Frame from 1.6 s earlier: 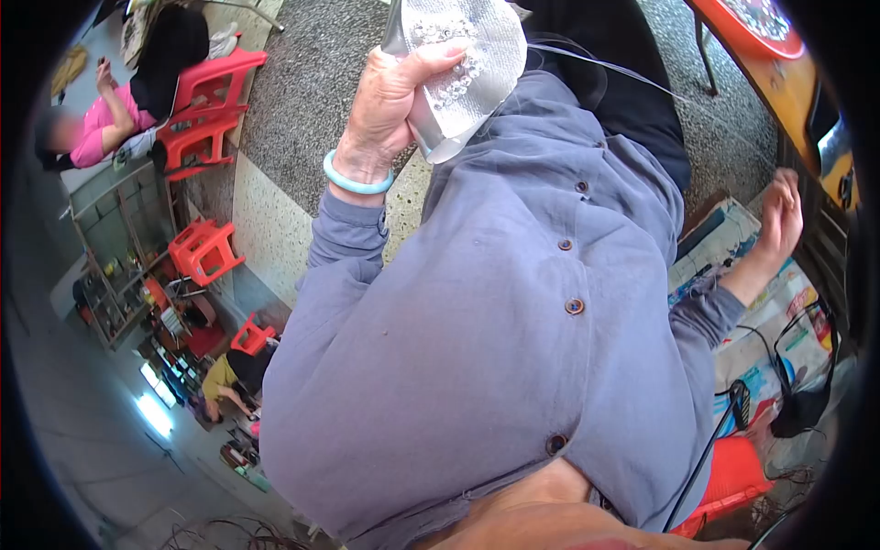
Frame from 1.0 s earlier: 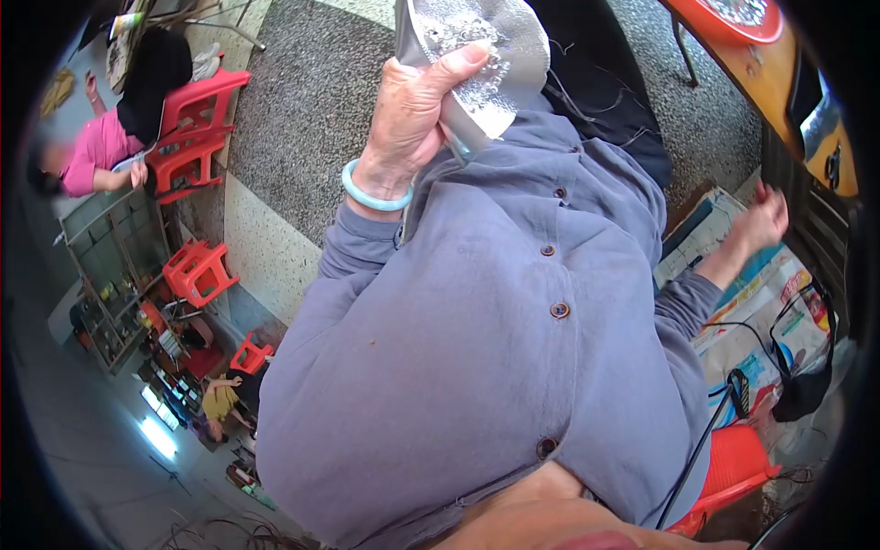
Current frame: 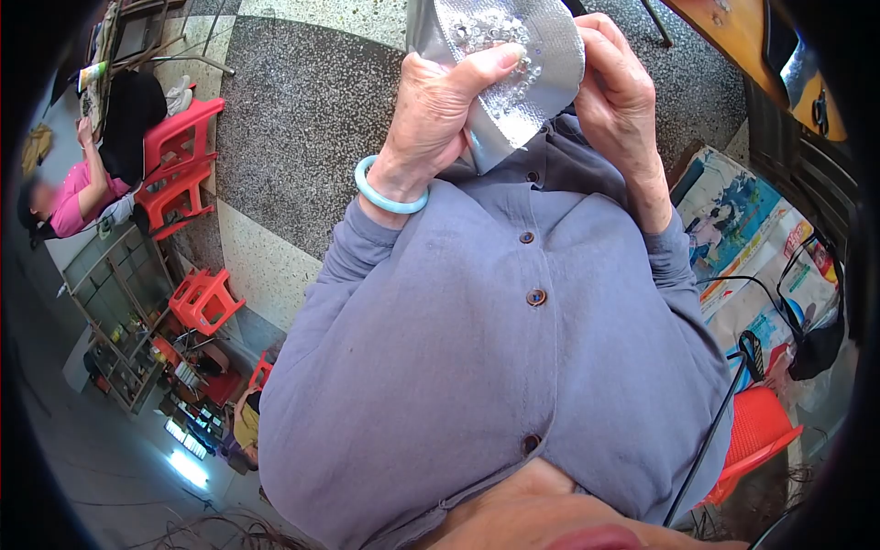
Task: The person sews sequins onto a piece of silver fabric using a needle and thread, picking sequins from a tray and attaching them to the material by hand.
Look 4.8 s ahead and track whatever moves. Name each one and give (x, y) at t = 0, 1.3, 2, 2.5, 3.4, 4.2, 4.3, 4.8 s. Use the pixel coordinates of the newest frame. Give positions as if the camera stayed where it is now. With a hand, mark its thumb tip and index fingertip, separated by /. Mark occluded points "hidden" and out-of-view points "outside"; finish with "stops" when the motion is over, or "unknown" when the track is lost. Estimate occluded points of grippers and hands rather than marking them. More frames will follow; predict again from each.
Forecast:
silver sequined fabric piece: (503, 77) (530, 80) outside (361, 34) (563, 30) stops
sewing needle with thread: hidden hidden (662, 28) (842, 215) hidden hidden hidden hidden
left hand: (507, 52)/(517, 33) (535, 66)/(539, 47) (526, 17)/outside (380, 33)/(374, 22) (556, 42)/(536, 59) (555, 41)/(544, 56) (555, 41)/(543, 58) (553, 45)/(530, 63)
right hand: (566, 58)/(545, 35) (579, 56)/(572, 27) (679, 47)/(699, 44) unknown

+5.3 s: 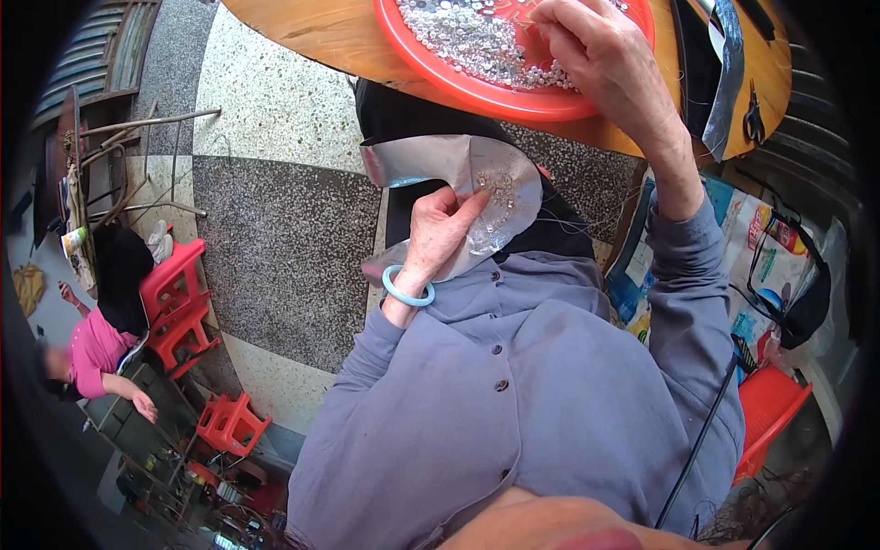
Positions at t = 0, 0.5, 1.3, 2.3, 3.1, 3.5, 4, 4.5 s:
silver sequined fabric piece: (484, 187) (485, 187) (492, 220) (492, 220) (500, 232) (507, 270) (440, 318) (453, 345)
sewing needle with thread: (524, 19) (518, 23) hidden hidden hidden hidden hidden (522, 358)
left hand: (481, 197)/(467, 220) (481, 198)/(467, 218) (413, 199)/(415, 196) unknown
right hand: (548, 26)/(555, 31) (542, 31)/(545, 29) (695, 245)/(686, 218) unknown

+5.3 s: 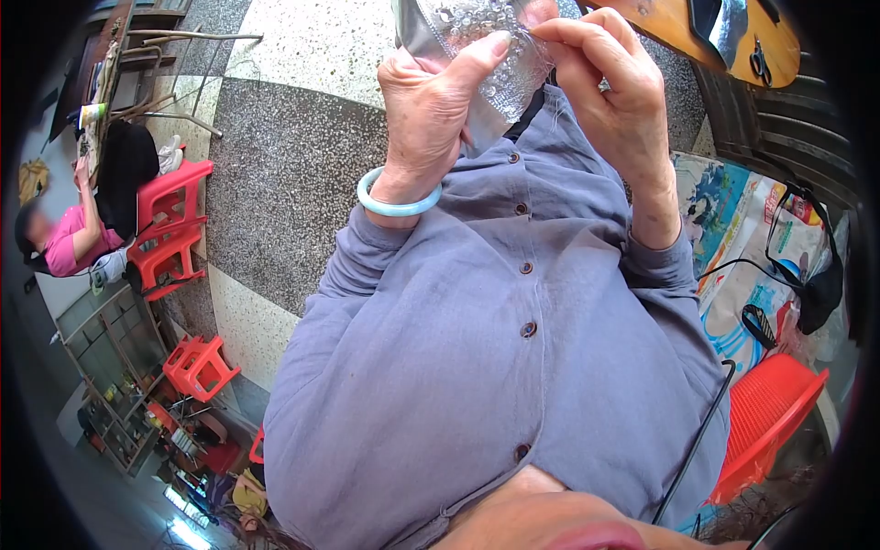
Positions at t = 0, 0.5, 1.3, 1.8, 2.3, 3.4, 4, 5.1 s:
silver sequined fabric piece: (488, 52) (494, 53) (497, 32) (523, 73) (522, 98) (401, 71) (450, 65) (297, 121)
sewing needle with thread: (525, 32) (526, 33) (535, 34) hidden hidden (650, 74) (566, 11) (701, 102)
left hand: (493, 40)/(488, 83) (500, 39)/(500, 63) (529, 50)/(520, 64) (521, 78)/(519, 71) (514, 101)/(518, 79) (378, 73)/(389, 59) (460, 51)/(435, 11) (273, 93)/(285, 83)
right hand: (551, 42)/(546, 23) (554, 46)/(547, 28) (545, 45)/(545, 22) (581, 20)/(559, 15) (548, 70)/(513, 62) (655, 67)/(656, 57) (569, 29)/(564, 14) (729, 98)/(728, 96)

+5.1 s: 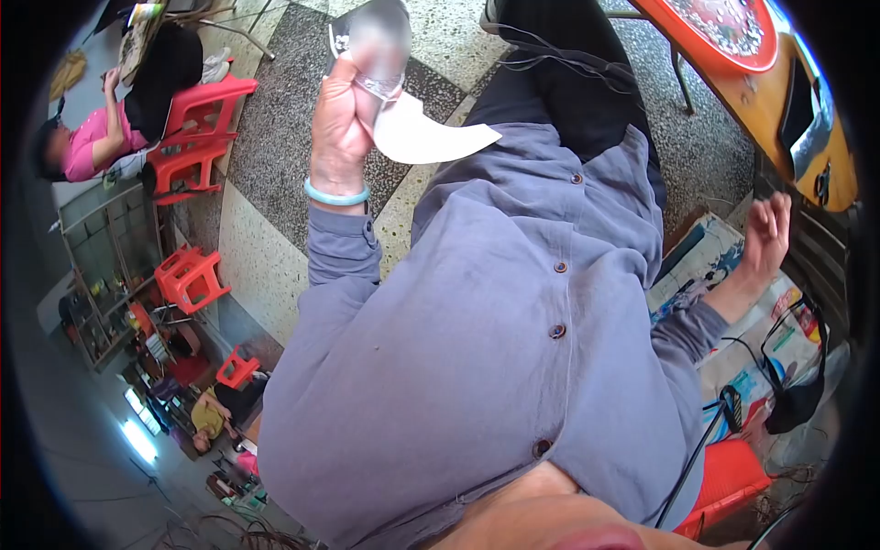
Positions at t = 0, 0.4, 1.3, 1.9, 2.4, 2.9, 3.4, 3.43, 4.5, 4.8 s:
silver sequined fabric piece: (385, 85) (370, 81) (560, 93) (566, 104) (566, 108) (570, 113) (568, 117) (568, 118) (584, 79) (531, 55)
sewing needle with thread: (759, 197) (746, 233) (633, 87) (639, 88) hidden hidden hidden hidden (618, 117) (683, 118)
left hand: (364, 45)/(377, 38) (330, 50)/(345, 49) (558, 75)/(565, 54) (580, 88)/(578, 45) (581, 100)/(590, 86) (579, 104)/(596, 95) (579, 109)/(593, 93) (579, 108)/(592, 92) (613, 119)/(615, 99) (543, 61)/(540, 42)
right hand: (785, 205)/(785, 203) (767, 234)/(769, 237) (637, 110)/(636, 98) (625, 106)/(618, 94) (631, 111)/(613, 93) (626, 111)/(607, 95) (624, 106)/(611, 97) (624, 106)/(611, 97) (631, 123)/(637, 114) (744, 170)/(733, 158)

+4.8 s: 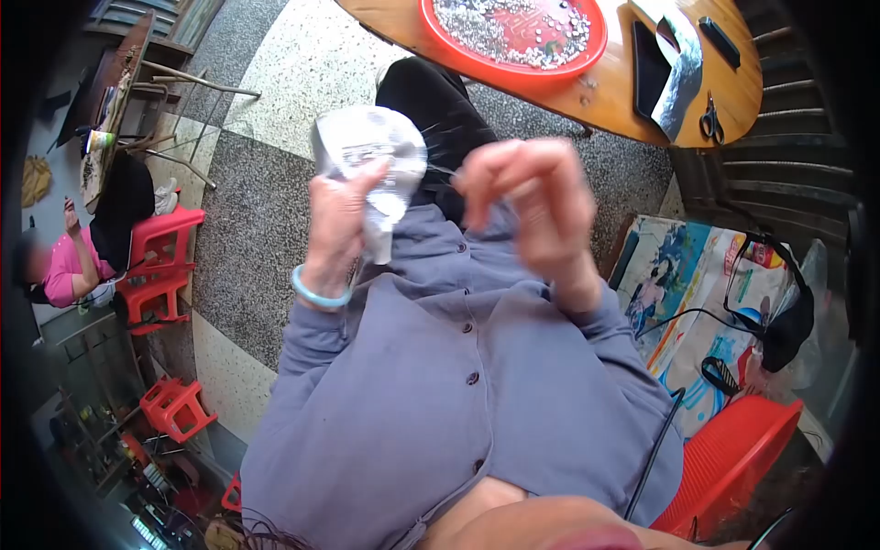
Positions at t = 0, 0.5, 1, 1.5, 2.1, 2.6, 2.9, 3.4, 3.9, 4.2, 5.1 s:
silver sequined fabric piece: (374, 162) (374, 156) (445, 154) (448, 155) (449, 155) (449, 154) (448, 154) (448, 159) stops
sewing needle with thread: (445, 172) (725, 180) (546, 34) (543, 28) (538, 21) (508, 15) (505, 17) (503, 14) (522, 91) hidden hidden
left hand: (382, 165)/(380, 147) (389, 156)/(390, 150) (459, 151)/(459, 144) (459, 153)/(459, 147) (459, 153)/(461, 146) (459, 151)/(462, 145) (459, 150)/(463, 145) (449, 162)/(442, 163) (417, 103)/(417, 96) (485, 113)/(496, 93) (463, 155)/(465, 148)
right hand: (525, 176)/(508, 173) (745, 186)/(749, 176) (560, 36)/(561, 32) (556, 30)/(556, 27) (554, 28)/(561, 31) (523, 16)/(526, 18) (523, 19)/(524, 21) (517, 18)/(515, 15) (538, 91)/(537, 81) (515, 109)/(507, 100) unknown

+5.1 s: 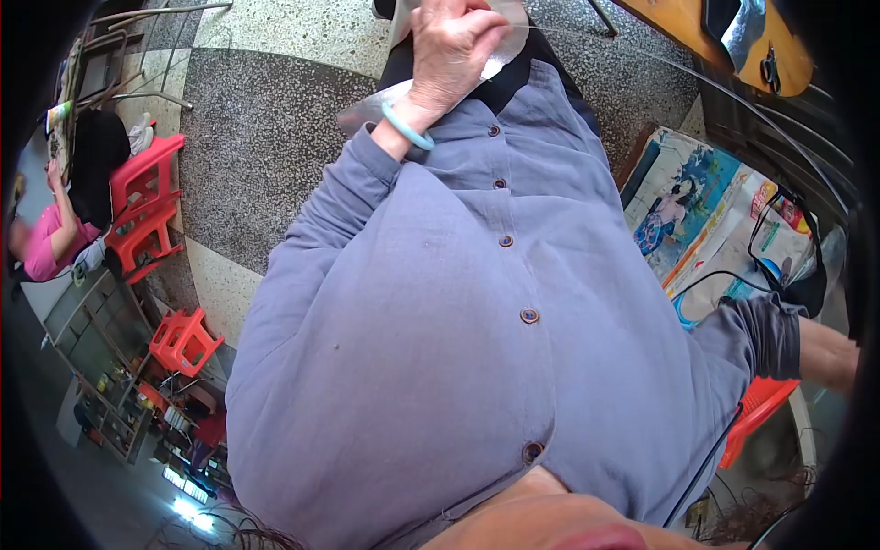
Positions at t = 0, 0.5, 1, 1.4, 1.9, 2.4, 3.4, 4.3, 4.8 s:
silver sequined fabric piece: (492, 41) (478, 44) (485, 41) (456, 7) (457, 13) (455, 16) (448, 20) stops
sewing needle with thread: hidden hidden hidden outside (510, 9) (512, 13) (509, 16) (505, 18) (501, 19)
left hand: (500, 31)/(503, 22) (496, 56)/(453, 41) (498, 37)/(503, 30) (478, 7)/outside (485, 12)/outside (485, 19)/(493, 12) (482, 23)/(484, 6) (479, 26)/(485, 28) (478, 15)/(483, 15)

